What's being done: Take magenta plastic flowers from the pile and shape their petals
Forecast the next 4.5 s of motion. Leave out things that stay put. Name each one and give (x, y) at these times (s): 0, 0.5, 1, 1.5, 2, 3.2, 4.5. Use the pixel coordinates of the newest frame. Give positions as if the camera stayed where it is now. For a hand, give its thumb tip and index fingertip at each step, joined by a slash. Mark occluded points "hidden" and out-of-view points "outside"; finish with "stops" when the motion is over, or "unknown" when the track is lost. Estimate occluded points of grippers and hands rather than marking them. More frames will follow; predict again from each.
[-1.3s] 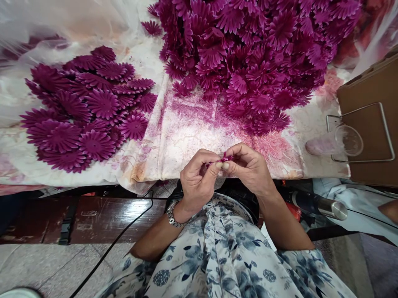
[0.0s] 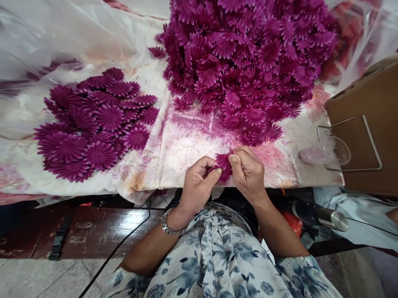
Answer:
magenta plastic flower: hidden hidden hidden hidden hidden (222, 162) (267, 103)
left hand: (221, 169)/(219, 172) (221, 157)/(213, 156) (224, 160)/(218, 159) (225, 164)/(221, 162) (227, 165)/(223, 168) (224, 165)/(217, 166) (223, 169)/(218, 169)
right hand: (232, 157)/(231, 168) (269, 118)/(265, 110) (224, 161)/(229, 159) (225, 163)/(227, 166) (229, 159)/(234, 172) (222, 165)/(225, 164) (278, 108)/(270, 113)

